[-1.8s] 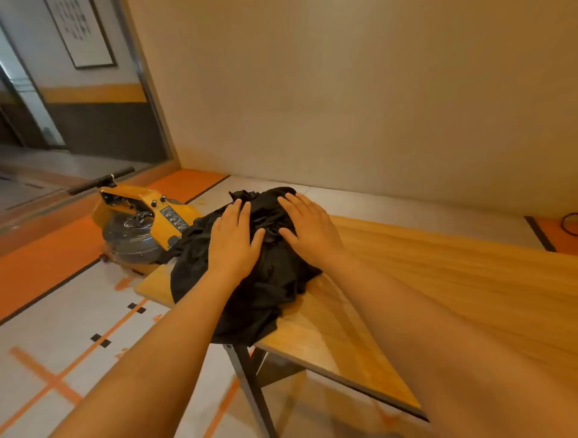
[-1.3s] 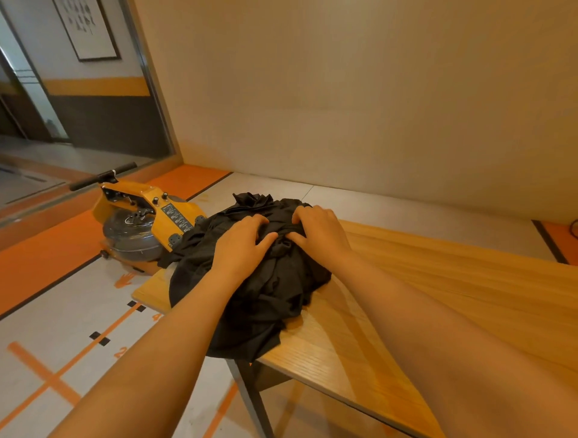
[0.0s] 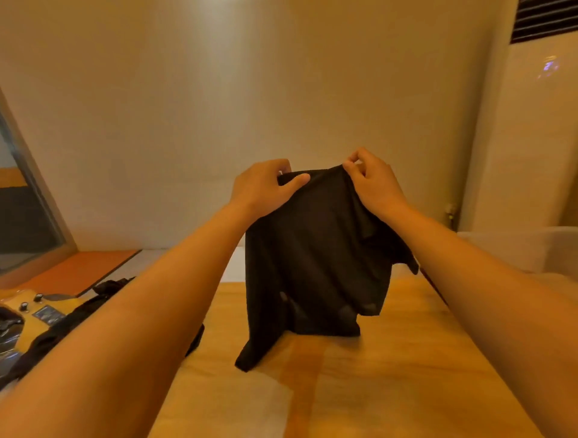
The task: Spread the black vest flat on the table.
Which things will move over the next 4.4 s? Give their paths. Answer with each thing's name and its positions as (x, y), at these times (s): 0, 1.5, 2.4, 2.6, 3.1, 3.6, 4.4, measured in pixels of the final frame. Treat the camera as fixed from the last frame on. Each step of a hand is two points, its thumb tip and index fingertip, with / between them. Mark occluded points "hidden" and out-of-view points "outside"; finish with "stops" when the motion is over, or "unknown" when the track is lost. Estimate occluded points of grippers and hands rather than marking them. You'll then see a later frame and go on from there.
black sleeveless vest: (316, 253) (333, 276) (317, 357) (320, 358) (323, 334) (317, 303) (325, 344)
left hand: (305, 172)/(290, 181) (204, 207)/(208, 210) (247, 346)/(252, 340) (232, 336)/(238, 334) (222, 267)/(226, 265) (213, 171)/(212, 179) (264, 203)/(246, 208)
right hand: (345, 158)/(344, 167) (409, 192)/(400, 200) (324, 386)/(325, 378) (330, 335)/(328, 341) (348, 246)/(351, 257) (397, 182)/(389, 175) (418, 197)/(403, 210)

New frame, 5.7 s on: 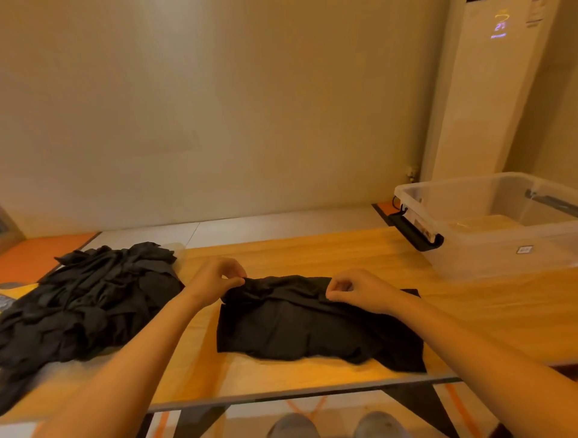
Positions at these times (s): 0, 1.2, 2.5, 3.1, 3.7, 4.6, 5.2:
black sleeveless vest: (314, 325) (302, 261) (302, 139) (296, 268) (304, 305) (300, 315) (301, 315)
left hand: (242, 278)/(244, 279) (200, 133)/(201, 131) outside (247, 185)/(242, 189) (271, 257)/(264, 242) (278, 266)/(268, 249) (268, 248)/(264, 233)
right hand: (326, 296)/(325, 297) (373, 116)/(361, 116) outside (331, 175)/(332, 183) (322, 212)/(321, 212) (303, 261)/(306, 245) (309, 239)/(311, 223)

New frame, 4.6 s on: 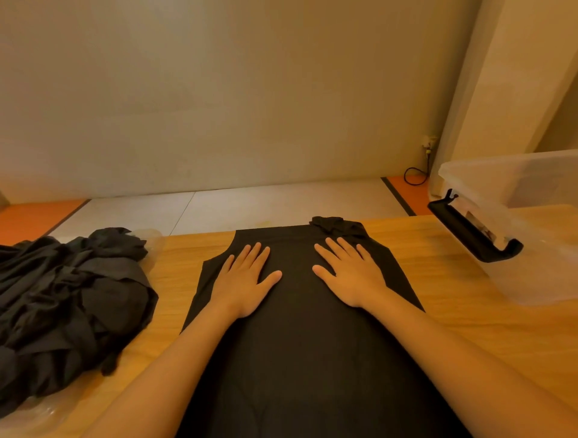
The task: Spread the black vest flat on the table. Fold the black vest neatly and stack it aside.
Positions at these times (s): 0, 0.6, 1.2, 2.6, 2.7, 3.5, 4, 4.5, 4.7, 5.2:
black sleeveless vest: (307, 334) (309, 333) (309, 353) (310, 372) (311, 373) (314, 368) (344, 363) (306, 129) (308, 54) (286, 226)
left hand: (279, 269)/(267, 243) (267, 244)/(262, 222) (247, 332)/(246, 292) outside outside outside (100, 360)/(115, 335) outside outside (15, 182)/(25, 190)
right hand: (313, 263)/(317, 240) (322, 233)/(324, 211) (364, 304)/(367, 270) outside/(456, 430) outside/(471, 430) outside (517, 243)/(510, 246) outside outside (504, 133)/(493, 135)

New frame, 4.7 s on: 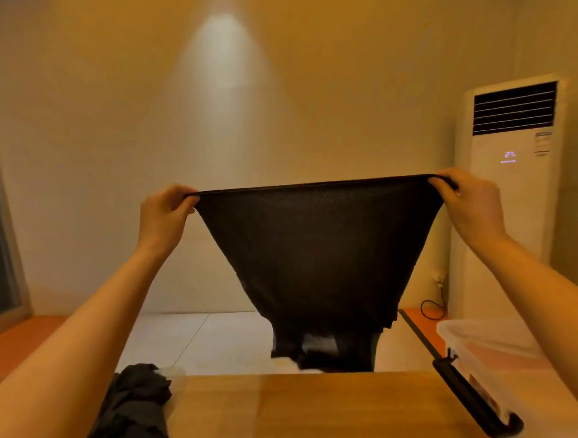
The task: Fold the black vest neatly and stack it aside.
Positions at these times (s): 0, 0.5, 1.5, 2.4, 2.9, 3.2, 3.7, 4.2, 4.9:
black sleeveless vest: (321, 262) (305, 396) outside outside outside outside outside outside outside
left hand: (195, 197)/(200, 193) (139, 352)/(143, 358) outside outside outside (217, 349)/(216, 350) (231, 361)/(227, 361) (267, 383)/(258, 357) outside
right hand: (433, 179)/(432, 176) (450, 334)/(442, 335) outside outside outside (399, 348)/(403, 357) (392, 353)/(390, 355) (352, 374)/(355, 352) outside

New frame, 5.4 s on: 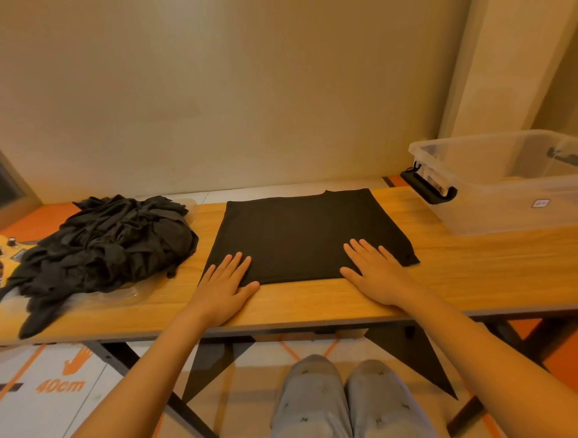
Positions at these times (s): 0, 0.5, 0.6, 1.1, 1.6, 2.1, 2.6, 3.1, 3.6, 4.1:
black sleeveless vest: (303, 238) (312, 267) (311, 273) (304, 267) (274, 186) (325, 208) (323, 245) (304, 257) (310, 260) (311, 266)
left hand: (262, 281)/(249, 253) (231, 338)/(237, 297) (226, 334)/(232, 305) (186, 317)/(201, 291) (131, 116)/(135, 116) (308, 113)/(306, 111) (317, 230)/(305, 209) (280, 250)/(270, 230) (296, 265)/(293, 233) (271, 297)/(266, 262)
right hand: (341, 268)/(345, 241) (366, 338)/(359, 289) (385, 351)/(368, 302) (407, 300)/(385, 271) (342, 134)/(336, 150) (386, 223)/(385, 222) (350, 233)/(348, 216) unknown

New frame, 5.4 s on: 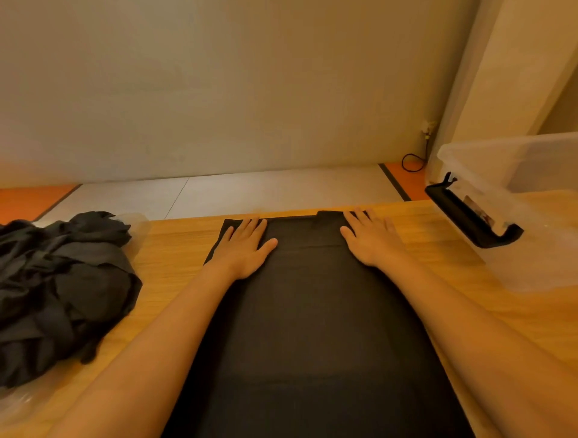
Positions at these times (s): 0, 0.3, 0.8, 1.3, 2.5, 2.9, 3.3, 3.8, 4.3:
black sleeveless vest: (312, 325) (312, 351) (303, 396) (305, 388) (304, 336) (302, 292) stops
left hand: (273, 237)/(264, 215) (269, 240)/(261, 208) outside/(240, 346) outside/(208, 416) (189, 255)/(201, 251) (222, 243)/(218, 251) (222, 233)/(213, 225) (277, 269)/(272, 234) (274, 270)/(263, 233)
right hand: (343, 225)/(348, 208) (333, 228)/(334, 205) (375, 372)/(370, 319) outside/(400, 408) (413, 230)/(402, 252) (369, 223)/(373, 234) (382, 210)/(388, 222) (322, 250)/(326, 227) (353, 245)/(361, 225)

